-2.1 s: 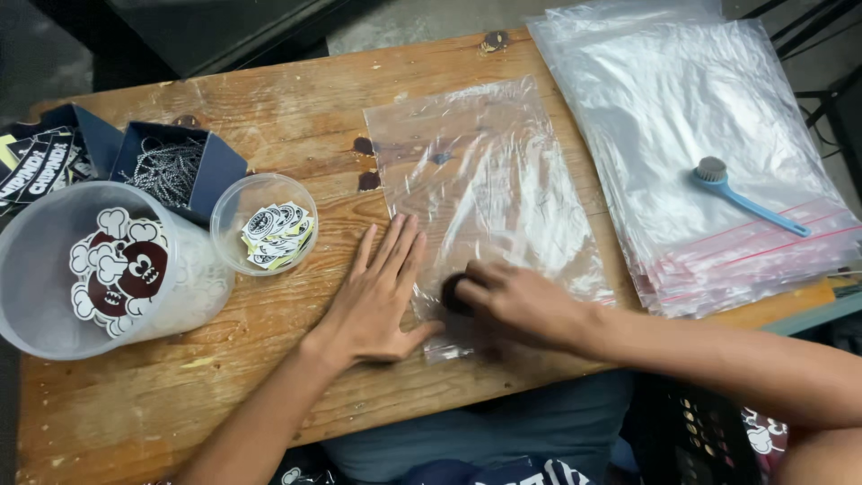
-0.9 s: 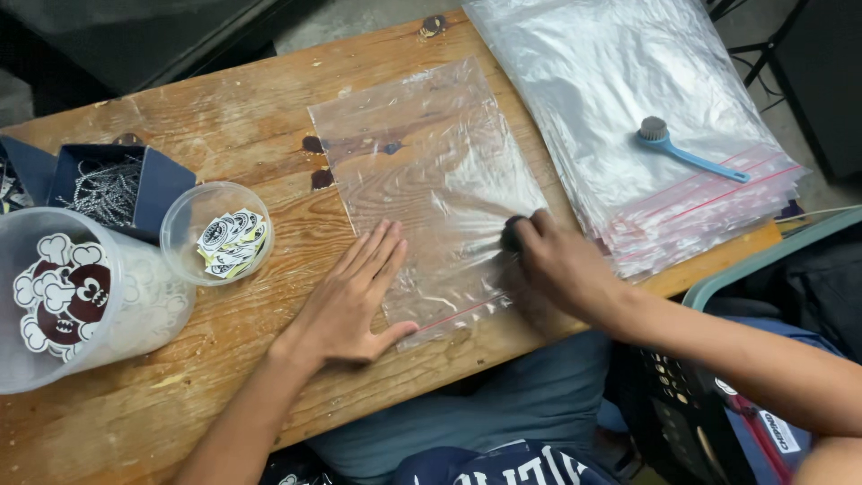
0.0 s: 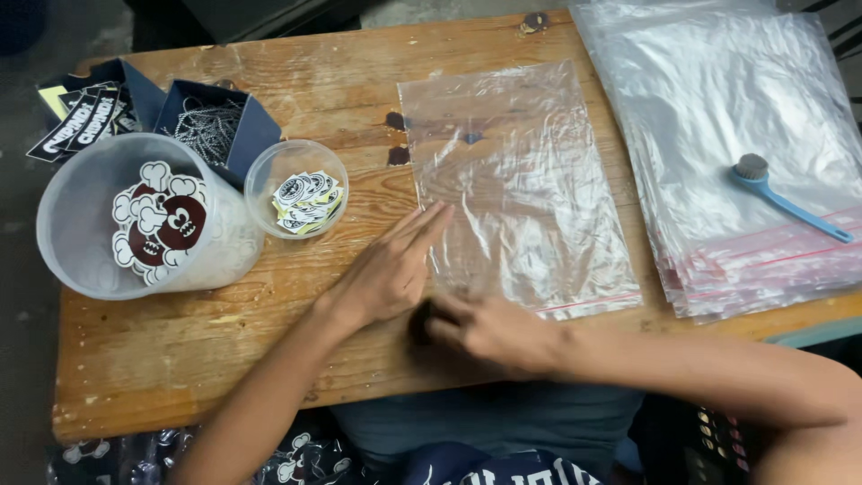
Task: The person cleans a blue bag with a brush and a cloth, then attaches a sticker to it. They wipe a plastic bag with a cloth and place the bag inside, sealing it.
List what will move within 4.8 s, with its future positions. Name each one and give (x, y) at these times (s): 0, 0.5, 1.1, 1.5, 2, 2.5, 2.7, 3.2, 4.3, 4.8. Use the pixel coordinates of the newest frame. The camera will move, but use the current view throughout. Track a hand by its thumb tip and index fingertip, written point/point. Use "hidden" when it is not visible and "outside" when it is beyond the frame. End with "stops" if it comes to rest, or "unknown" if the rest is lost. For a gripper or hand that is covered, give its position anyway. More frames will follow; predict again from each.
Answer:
clear plastic zip bag: (519, 195) (511, 187) (506, 196) (498, 213) (515, 223) (530, 150) (515, 190) (522, 195) (514, 187) (517, 197)
black cloth: (423, 323) (425, 182) (421, 150) (394, 91) (603, 174) (670, 226) (626, 222) (614, 238) (691, 220) (504, 241)
left hand: (415, 262)/(456, 207) (460, 319)/(423, 200) (492, 332)/(494, 269) (465, 360)/(493, 314) (481, 304)/(499, 307) (364, 11)/(421, 27) (457, 140)/(443, 69) (472, 289)/(495, 231) (466, 231)/(492, 243) (461, 231)/(489, 206)
right hand: (447, 336)/(435, 332) (431, 194)/(417, 178) (437, 143)/(417, 139) (405, 87)/(403, 85) (607, 175)/(580, 169) (655, 195)/(644, 206) (593, 196)/(595, 207) (591, 194)/(581, 210) (661, 217)/(698, 198) (516, 254)/(500, 233)

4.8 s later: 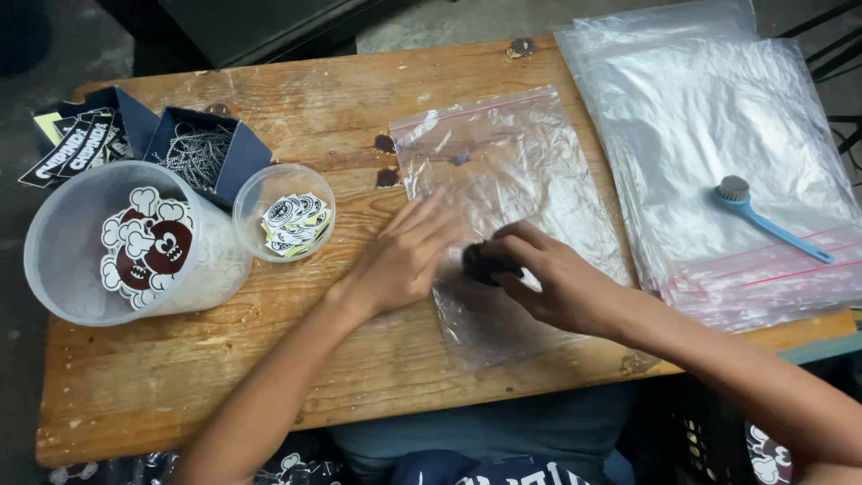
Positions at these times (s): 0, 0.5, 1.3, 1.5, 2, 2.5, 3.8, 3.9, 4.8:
black cloth: (488, 263) (457, 365) (480, 261) (468, 380) (558, 306) (508, 303) (502, 182) (535, 106) (435, 221)
left hand: (447, 252)/(474, 227) (418, 242)/(457, 208) (465, 272)/(478, 221) (462, 275)/(476, 220) (471, 348)/(497, 254) (471, 345)/(441, 232) (459, 360)/(421, 225) (459, 359)/(420, 225) (452, 347)/(392, 215)
right hand: (500, 275)/(484, 255) (482, 379)/(466, 366) (494, 271)/(483, 260) (486, 389)/(465, 381) (572, 317)/(570, 303) (519, 311)/(521, 296) (511, 179)/(497, 163) (555, 92)/(546, 99) (444, 219)/(448, 215)

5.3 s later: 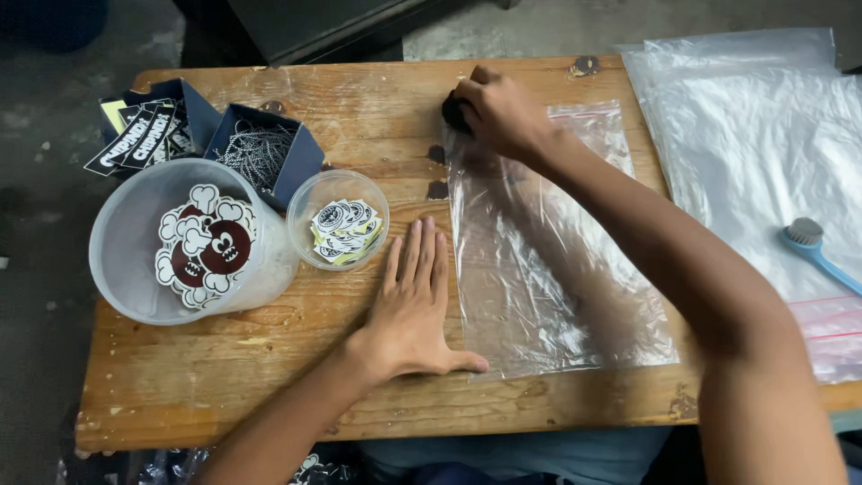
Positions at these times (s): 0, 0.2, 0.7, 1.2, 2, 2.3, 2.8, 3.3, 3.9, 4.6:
clear plastic zip bag: (555, 240) (553, 234) (556, 237) (554, 239) (627, 211) (568, 145) (537, 214) (545, 195) (535, 179) (546, 188)
black cloth: (457, 110) (445, 250) (457, 152) (585, 91) (766, 132) stops
left hand: (489, 378)/(441, 237) (489, 377)/(439, 236) (488, 367)/(454, 232) (489, 368)/(502, 263) (490, 244)/(500, 240) (422, 16)/(482, 56) (538, 361)/(528, 317) (529, 304)/(515, 302) (456, 281)/(461, 263) (531, 342)/(505, 285)
right hand: (463, 113)/(457, 94) (460, 272)/(452, 256) (468, 138)/(461, 138) (619, 88)/(608, 78) (849, 276)/(726, 188) (706, 243)/(704, 251) (634, 249)/(640, 253) (572, 320)/(581, 291) (636, 266)/(640, 250) (632, 319)/(647, 283)

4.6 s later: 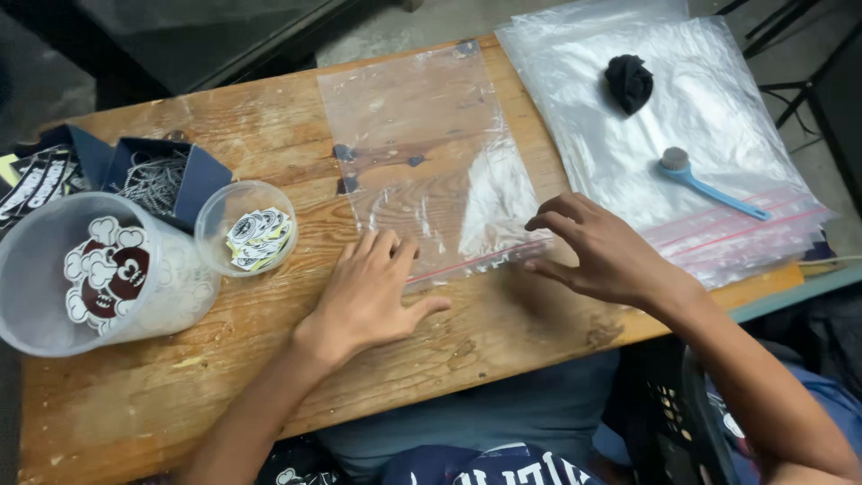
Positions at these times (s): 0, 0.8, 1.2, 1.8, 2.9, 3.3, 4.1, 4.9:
clear plastic zip bag: (431, 164) (370, 103) stops
blue pouch with red zippers: (815, 431) outside outside (729, 302) (452, 241) (456, 243) (450, 249) (455, 230)
left hand: (442, 306)/(412, 259) (688, 398)/(694, 343) (764, 396)/(762, 372) (631, 169)/(627, 133) (408, 236)/(374, 222) (402, 240)/(403, 227) (409, 229)/(385, 203) (368, 190)/(390, 196)
right hand: (526, 265)/(533, 230) outside outside (832, 307)/(820, 276) (514, 212)/(553, 187) (512, 207)/(545, 184) (506, 218)/(529, 197) (529, 202)/(541, 183)

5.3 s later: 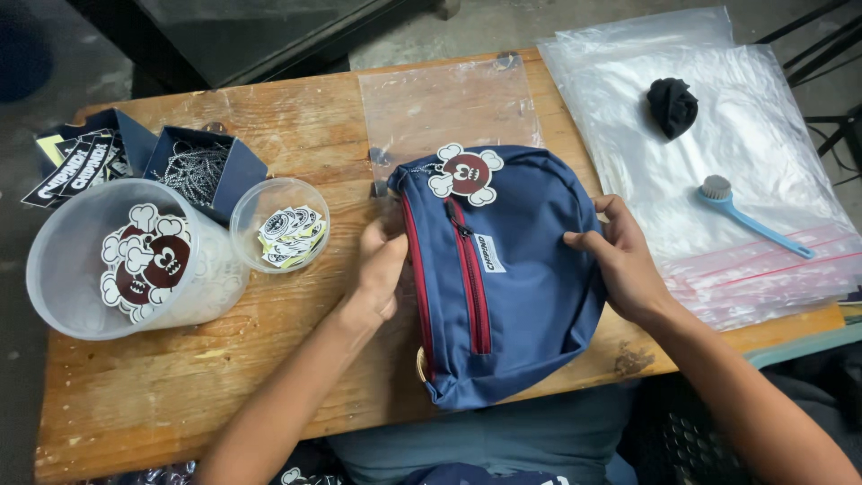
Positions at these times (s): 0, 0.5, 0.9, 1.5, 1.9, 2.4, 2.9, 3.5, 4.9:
clear plastic zip bag: (451, 119) (451, 119) (451, 119) (455, 169) (459, 171) (482, 165) (489, 171) (478, 180) (454, 167)
blue pouch with red zippers: (496, 269) (498, 279) (490, 280) (549, 301) (571, 295) (580, 345) (591, 355) (552, 315) (493, 290)
left hand: (423, 219)/(415, 216) (440, 240)/(433, 243) (458, 231)/(459, 253) (478, 274)/(468, 262) (464, 291)/(462, 272) (482, 257)/(484, 264) (496, 251)/(491, 262) (532, 259)/(523, 263) (455, 352)/(421, 243)
right hand: (570, 237)/(581, 217) (565, 249)/(578, 226) (479, 289)/(523, 248) (554, 289)/(582, 244) (584, 288)/(607, 247) (594, 368)/(597, 309) (596, 361)/(617, 321) (547, 304)/(574, 265) (552, 311)/(556, 221)

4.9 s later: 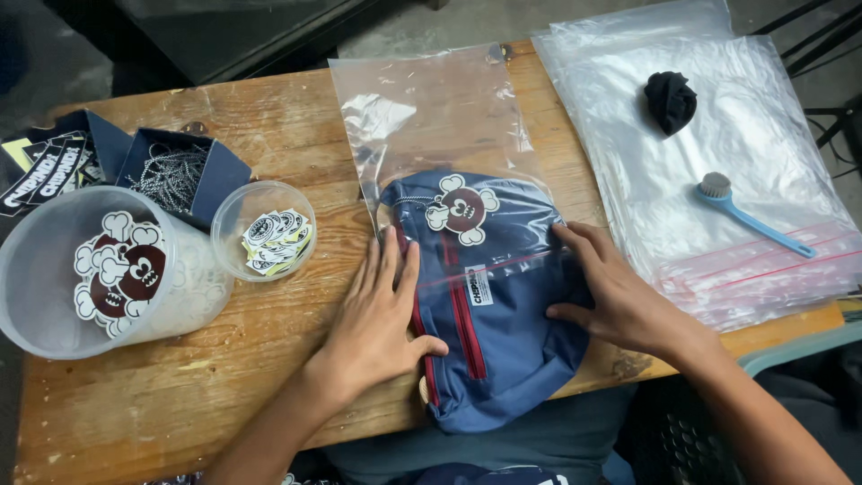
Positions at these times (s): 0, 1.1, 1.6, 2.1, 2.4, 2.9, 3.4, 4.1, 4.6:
clear plastic zip bag: (444, 168) (441, 166) (467, 182) (469, 187) (469, 192) (470, 195) (466, 202) (468, 196) (456, 205)
blue pouch with red zippers: (488, 294) (462, 226) (474, 196) (465, 183) (465, 189) (466, 191) (466, 192) (467, 189) (456, 197)
left hand: (449, 358)/(413, 246) (455, 344)/(407, 247) (434, 313)/(412, 271) (422, 301)/(402, 265) (412, 313)/(407, 271) (399, 316)/(401, 268) (434, 299)/(427, 300) (481, 288)/(462, 218) (254, 310)/(258, 277)
right hand: (549, 315)/(552, 222) (542, 324)/(551, 213) (565, 286)/(570, 273) (577, 284)/(578, 265) (570, 293)/(570, 253) (580, 284)/(577, 268) (560, 315)/(570, 294) (479, 281)/(499, 204) (327, 254)/(321, 240)

